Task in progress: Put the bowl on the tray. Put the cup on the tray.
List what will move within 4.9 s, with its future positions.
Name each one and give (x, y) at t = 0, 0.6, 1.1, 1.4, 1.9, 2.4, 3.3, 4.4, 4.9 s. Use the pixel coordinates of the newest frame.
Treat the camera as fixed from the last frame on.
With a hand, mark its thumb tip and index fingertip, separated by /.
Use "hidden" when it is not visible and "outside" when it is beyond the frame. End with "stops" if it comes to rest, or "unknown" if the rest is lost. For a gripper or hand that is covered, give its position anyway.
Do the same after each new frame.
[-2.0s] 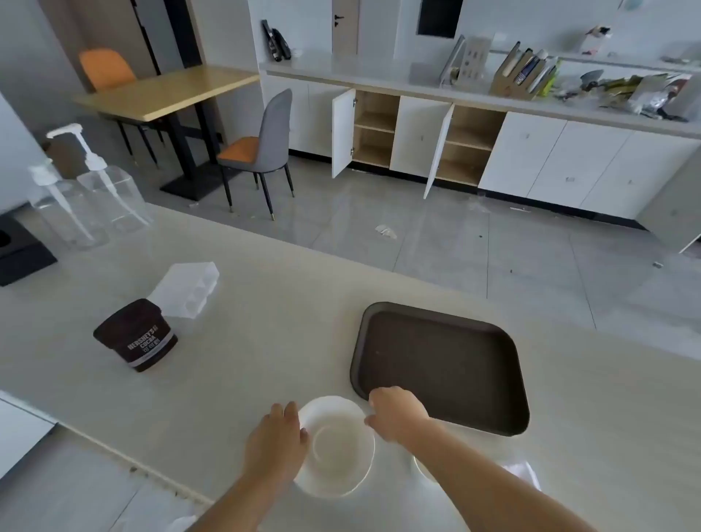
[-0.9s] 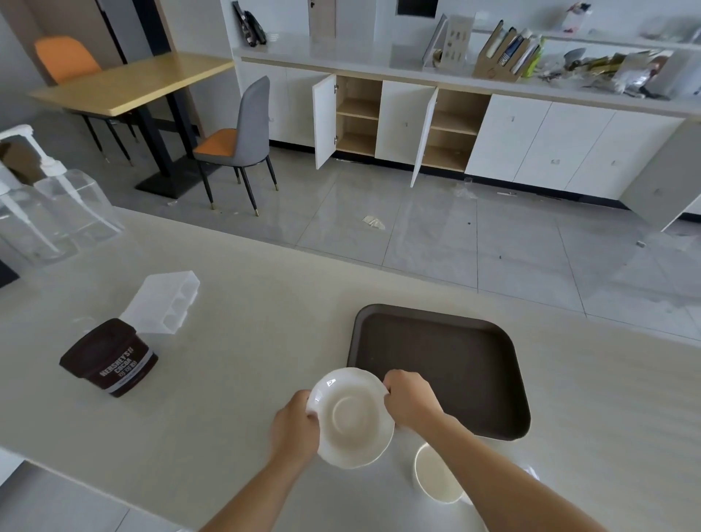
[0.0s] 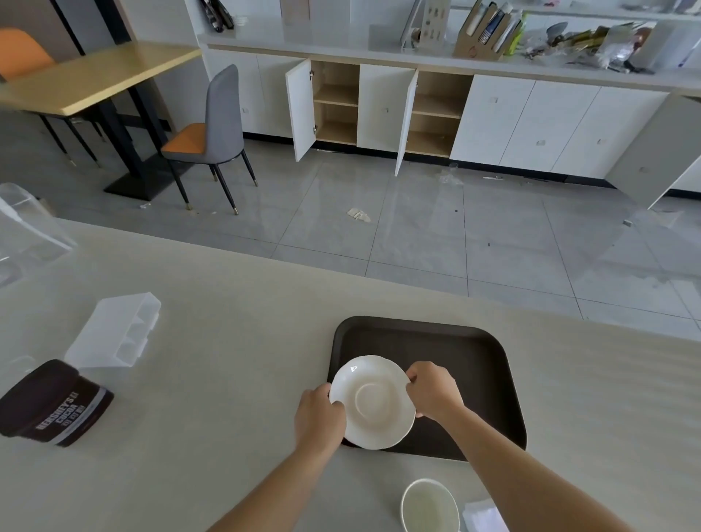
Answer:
white cup with handle: (429, 508) (429, 508) (429, 508) (429, 508) (429, 508) (426, 510) (444, 406) stops
left hand: (329, 411)/(335, 408) (329, 415)/(335, 417) (323, 423)/(325, 404) (324, 419)/(320, 405) (323, 425)/(319, 401) stops
right hand: (420, 388)/(405, 389) (418, 386)/(405, 388) (417, 390)/(407, 390) (415, 390)/(406, 389) (482, 478)/(463, 468) outside (474, 425)/(472, 428) (525, 463)/(524, 450) (519, 528)/(548, 522)

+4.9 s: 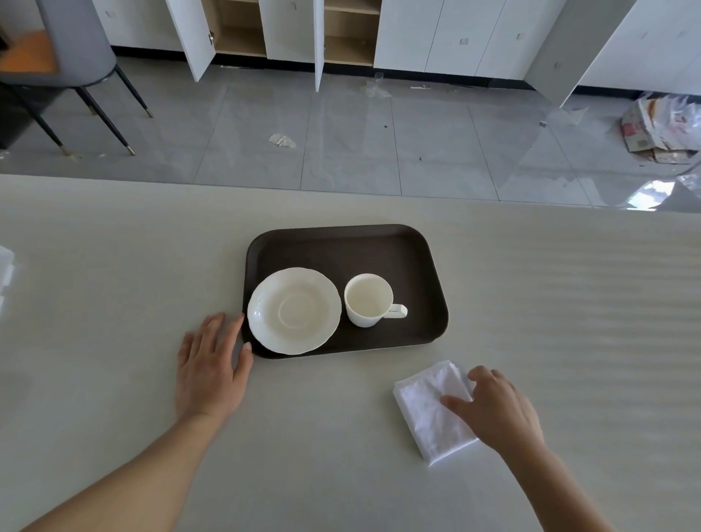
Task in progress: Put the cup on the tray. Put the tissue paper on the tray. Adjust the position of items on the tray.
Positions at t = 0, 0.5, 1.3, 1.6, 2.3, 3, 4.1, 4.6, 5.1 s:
white shallow bowl: (295, 310) (295, 310) (295, 310) (295, 310) (295, 310) (295, 310) (294, 282) (289, 263) (285, 259)
folded white tissue paper: (438, 411) (433, 414) (438, 283) (429, 285) (424, 288) (417, 304) stops
right hand: (443, 392)/(468, 381) (442, 400)/(466, 413) (445, 288)/(453, 288) (434, 288)/(442, 290) (439, 284)/(441, 281) (323, 259)/(329, 261) (320, 248)/(316, 256) (326, 242)/(322, 246) (325, 248)/(323, 249)

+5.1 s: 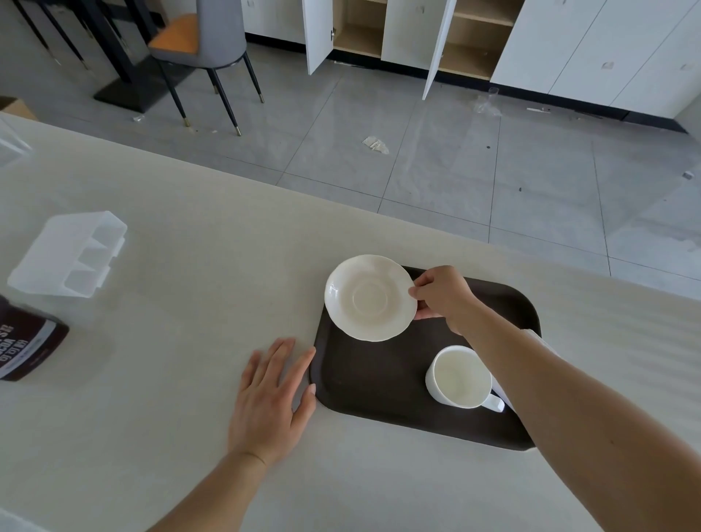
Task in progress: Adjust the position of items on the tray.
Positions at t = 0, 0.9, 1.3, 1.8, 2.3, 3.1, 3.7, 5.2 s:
white cup with handle: (459, 377) (459, 377) (459, 377) (459, 373) (457, 326) (450, 303) stops
folded white tissue paper: (505, 389) (505, 389) (505, 389) (505, 389) (505, 389) (505, 389) (505, 389) (521, 374)
right hand: (414, 293)/(412, 293) (456, 302)/(451, 301) (522, 392)/(496, 384) (489, 392)/(490, 394) (474, 346)/(471, 360) (450, 320)/(447, 342) (441, 321)/(444, 342) (557, 368)/(572, 354)

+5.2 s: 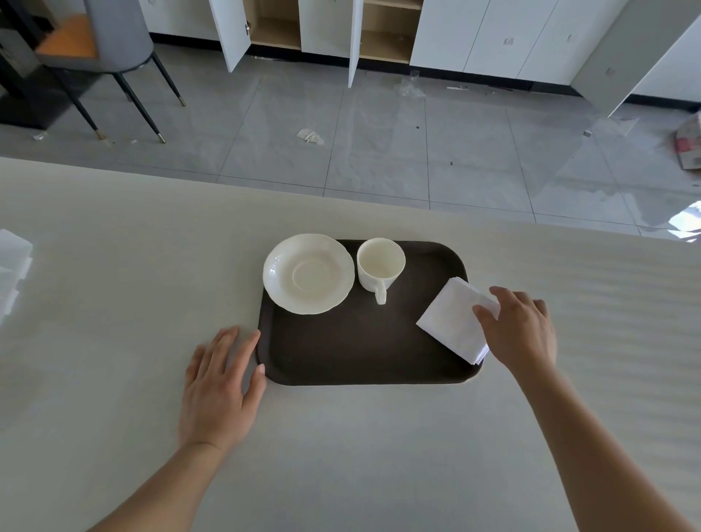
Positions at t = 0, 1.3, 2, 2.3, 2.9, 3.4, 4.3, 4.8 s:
folded white tissue paper: (458, 319) (454, 329) (470, 318) (474, 300) (476, 273) (472, 260) (466, 252) (468, 250)
left hand: (255, 367)/(251, 336) (268, 363)/(255, 339) (407, 374)/(409, 353) (409, 356)/(410, 340) (400, 334)/(417, 331) (401, 338)/(419, 327) (429, 339)/(417, 304) (434, 340)/(423, 296)
right hand: (482, 305)/(494, 291) (470, 358)/(468, 352) (458, 354)/(460, 341) (459, 345)/(464, 337) (459, 325)/(463, 319) (458, 314)/(460, 307) (451, 310)/(452, 292) (453, 312)/(450, 291)

